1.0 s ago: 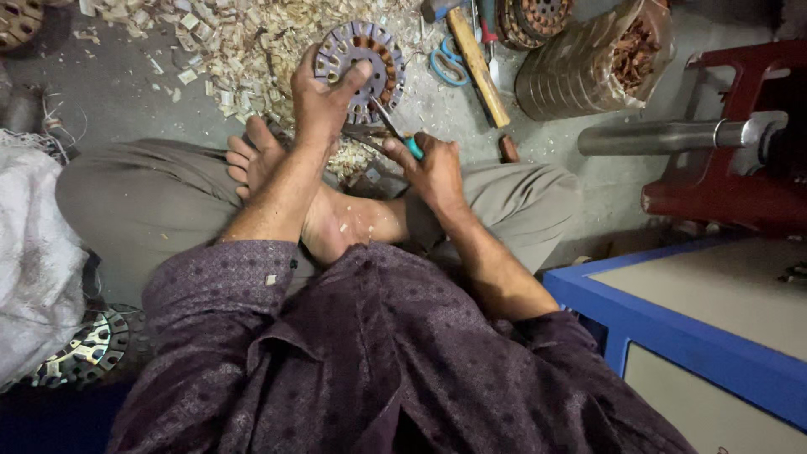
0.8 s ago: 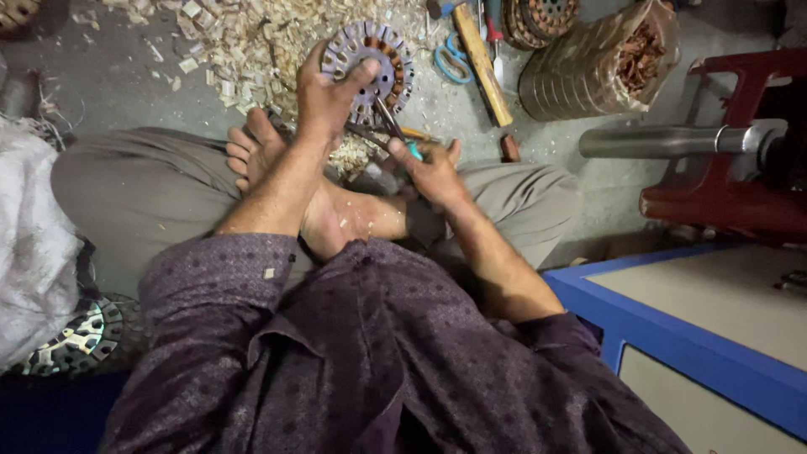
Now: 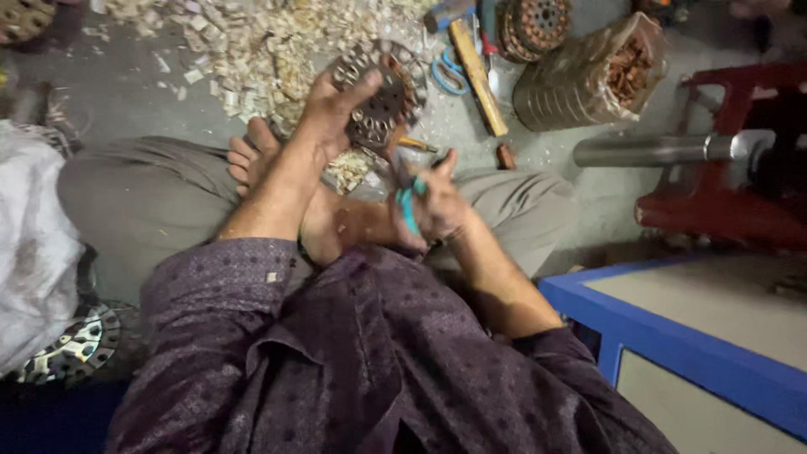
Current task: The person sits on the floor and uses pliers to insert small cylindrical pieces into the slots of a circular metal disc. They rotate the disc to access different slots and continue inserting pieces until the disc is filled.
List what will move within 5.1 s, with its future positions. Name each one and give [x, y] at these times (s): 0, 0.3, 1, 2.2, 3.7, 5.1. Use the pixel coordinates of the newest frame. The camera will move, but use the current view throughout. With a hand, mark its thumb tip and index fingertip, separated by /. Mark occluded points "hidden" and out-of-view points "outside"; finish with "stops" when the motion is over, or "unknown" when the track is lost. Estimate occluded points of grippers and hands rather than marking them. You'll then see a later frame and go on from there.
slotted circular metal disc: [378, 91] [349, 67] [343, 76] [351, 86] [340, 74] [346, 75]
teal-handled needle-nose pliers: [406, 195] [599, 81] [406, 147] [398, 219] [397, 148] [390, 147]
left hand: [373, 80]/[373, 60] [350, 69]/[335, 52] [350, 77]/[315, 54] [358, 81]/[336, 56] [334, 65]/[321, 56] [344, 67]/[318, 51]
right hand: [431, 194]/[394, 189] [594, 90]/[566, 92] [402, 162]/[409, 170] [415, 224]/[405, 238] [386, 160]/[397, 165] [381, 149]/[389, 172]

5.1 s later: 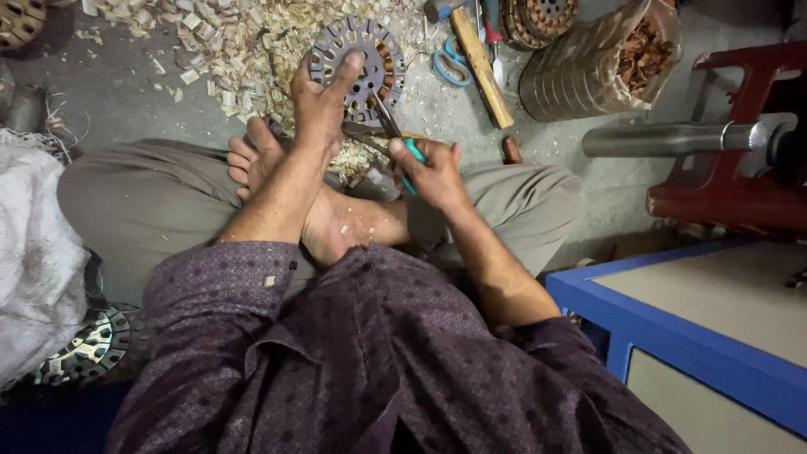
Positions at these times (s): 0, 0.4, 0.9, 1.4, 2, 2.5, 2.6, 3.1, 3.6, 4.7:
slotted circular metal disc: [357, 68] [371, 74] [384, 103] [358, 70] [346, 73] [350, 68] [350, 68] [358, 77] [373, 87] [361, 77]
teal-handled needle-nose pliers: [401, 143] [403, 151] [401, 200] [621, 82] [413, 152] [409, 144] [409, 143] [404, 147] [402, 167] [552, 105]
left hand: [354, 60]/[328, 43] [371, 70]/[357, 47] [371, 93]/[383, 71] [360, 65]/[350, 48] [354, 67]/[331, 50] [353, 66]/[331, 46] [353, 65]/[331, 44] [366, 76]/[335, 45] [379, 86]/[364, 55] [363, 78]/[352, 60]
right hand: [391, 145]/[399, 169] [400, 144]/[397, 166] [421, 180]/[396, 216] [623, 99]/[599, 93] [411, 165]/[411, 171] [403, 158]/[405, 166] [404, 159]/[407, 166] [394, 150]/[406, 171] [409, 156]/[394, 193] [563, 107]/[534, 102]

